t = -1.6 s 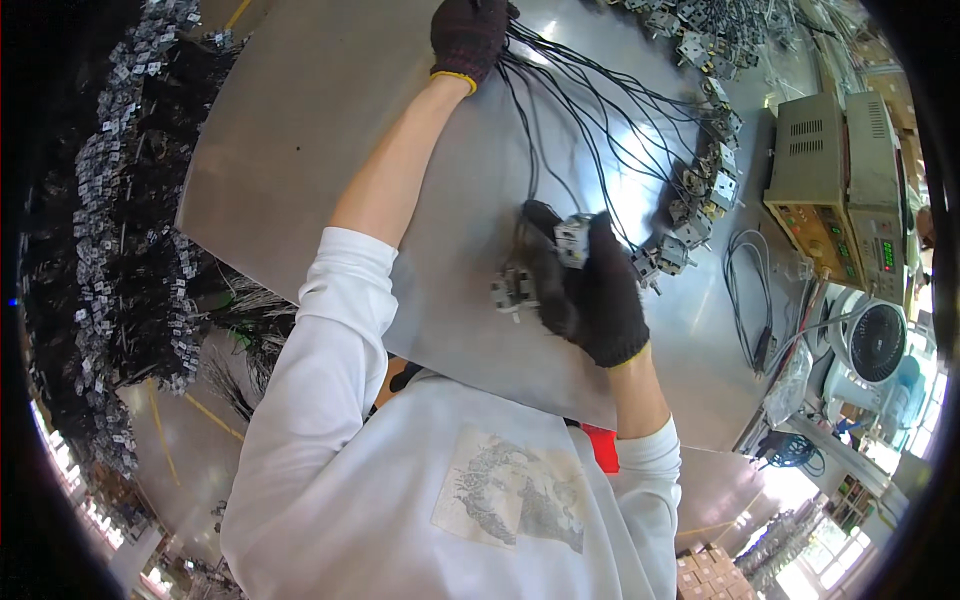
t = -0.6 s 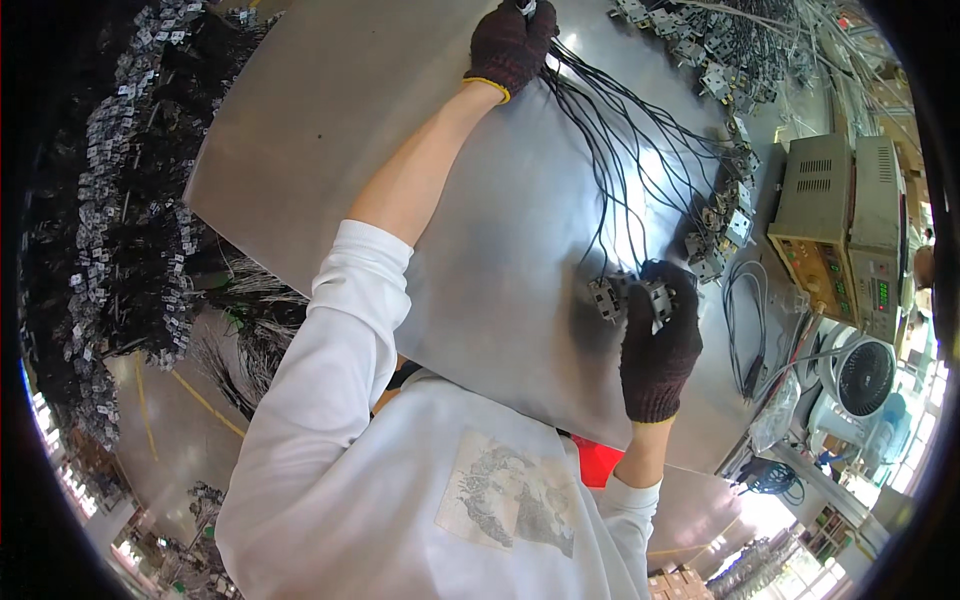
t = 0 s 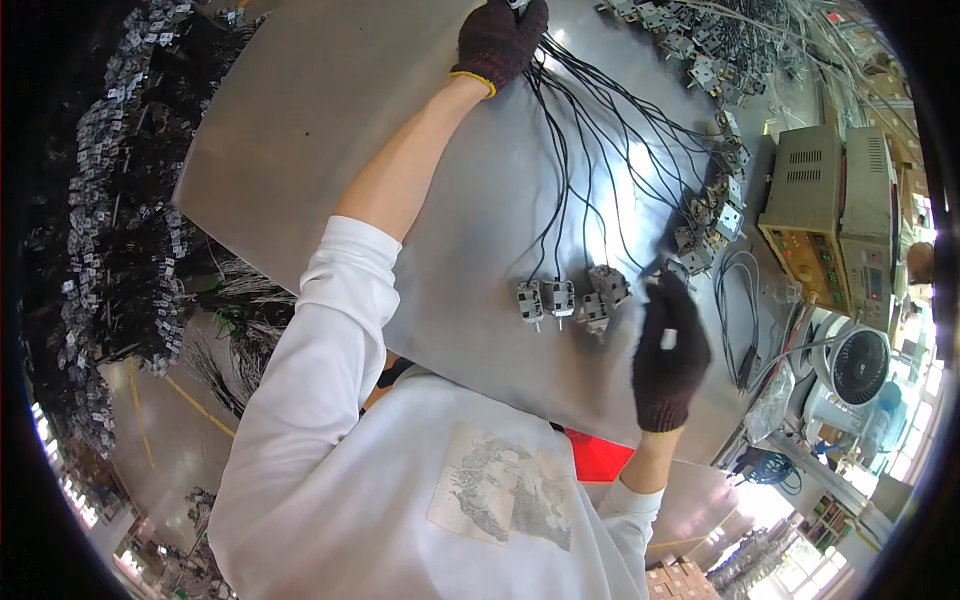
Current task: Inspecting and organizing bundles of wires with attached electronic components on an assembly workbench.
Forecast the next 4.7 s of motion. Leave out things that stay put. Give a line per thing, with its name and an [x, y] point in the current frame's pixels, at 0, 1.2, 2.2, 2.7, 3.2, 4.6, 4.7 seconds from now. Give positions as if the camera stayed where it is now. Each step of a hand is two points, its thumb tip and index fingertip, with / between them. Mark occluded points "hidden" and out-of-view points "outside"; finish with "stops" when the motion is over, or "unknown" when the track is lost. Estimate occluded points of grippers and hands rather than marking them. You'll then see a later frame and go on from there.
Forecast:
bundle of black wires with small metal motors: [622, 172] [622, 174] [608, 188] [601, 182] [599, 180] stops
left hand: [540, 2]/[523, 22] [542, 13]/outside [546, 19]/[509, 1] [550, 22]/[518, 0] [541, 21]/[510, 7] stops
right hand: [650, 303]/[662, 277] [690, 260]/[699, 242] [676, 286]/[678, 250] [638, 314]/[660, 274] [618, 356]/[661, 287] [618, 323]/[635, 285] [605, 336]/[615, 299]

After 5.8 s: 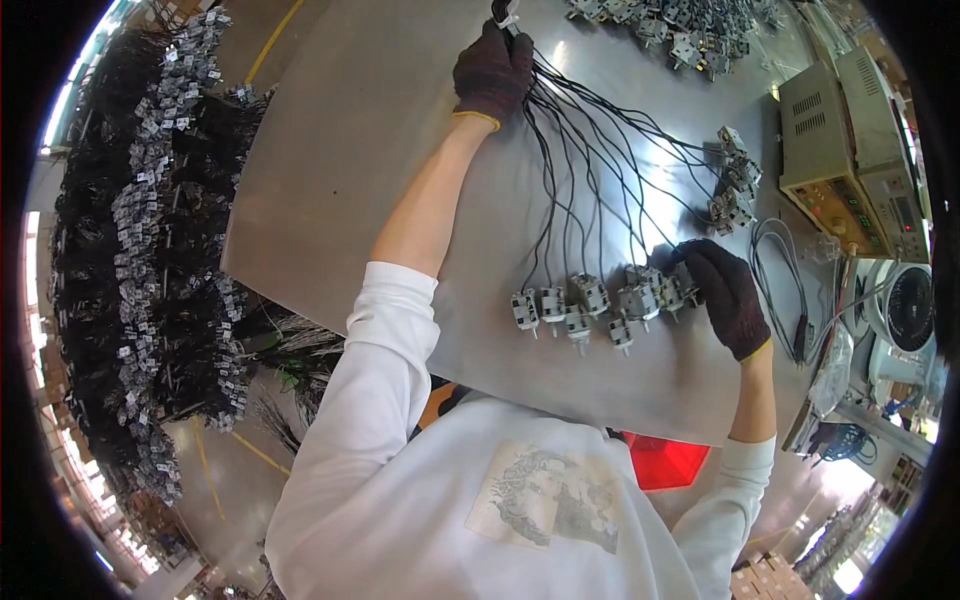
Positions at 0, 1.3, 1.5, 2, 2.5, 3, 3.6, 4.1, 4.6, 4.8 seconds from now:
bundle of black wires with small metal motors: [615, 180] [604, 188] [603, 187] [598, 202] [547, 199] [546, 183] [557, 186] [555, 183] [549, 198] [557, 206]
left hand: [528, 39]/[502, 36] [533, 38]/[506, 34] [536, 42]/[511, 34] [504, 56]/[492, 41] [483, 36]/[469, 27] [486, 30]/[470, 24] [488, 29]/[471, 23] [484, 33]/[468, 21] [482, 46]/[464, 28] [482, 57]/[469, 34]
right hand: [692, 268]/[684, 257] [694, 273]/[705, 234] [697, 283]/[703, 235] [728, 226]/[747, 192] [689, 213]/[688, 190] [670, 213]/[659, 183] [699, 212]/[698, 205] [699, 201]/[700, 206] [666, 247]/[683, 221] [664, 243]/[678, 219]

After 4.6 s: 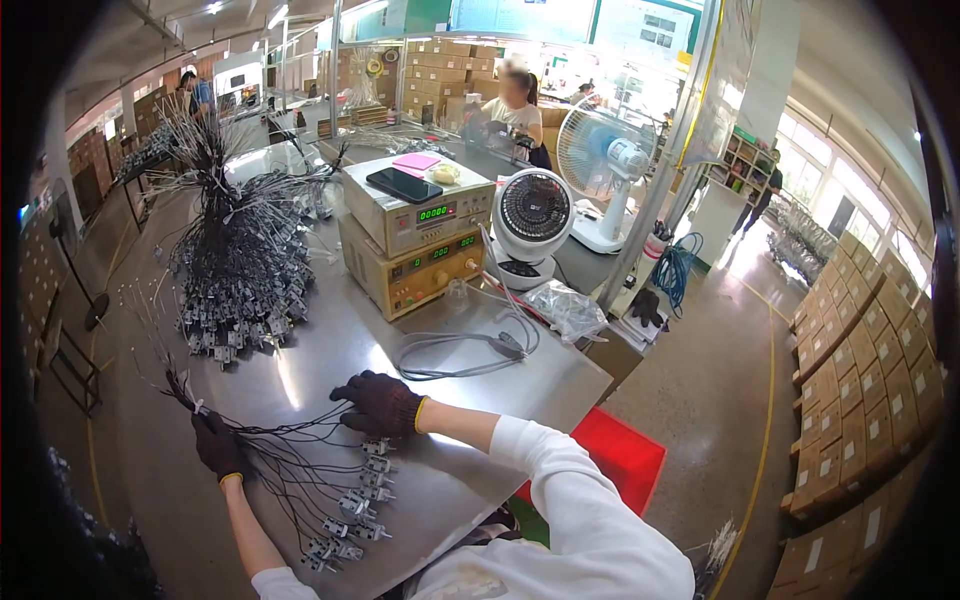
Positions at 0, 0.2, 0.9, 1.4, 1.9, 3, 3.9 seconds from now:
bundle of black wires with small metal motors: [300, 462] [305, 461] [318, 452] [320, 444] [326, 457] stops
gray test cable with black clips: [465, 352] [465, 352] [465, 352] [465, 352] [465, 352] [416, 364] [376, 333]
left hand: [209, 414]/[195, 409] [212, 420]/[198, 411] [305, 451]/[306, 422] [296, 437]/[302, 410] [299, 447]/[307, 421] stops
right hand: [348, 421]/[347, 400] [348, 420]/[347, 401] [344, 408]/[342, 396] [341, 387]/[327, 371] [401, 357]/[392, 330] [424, 354]/[406, 353] [361, 352]/[360, 346]

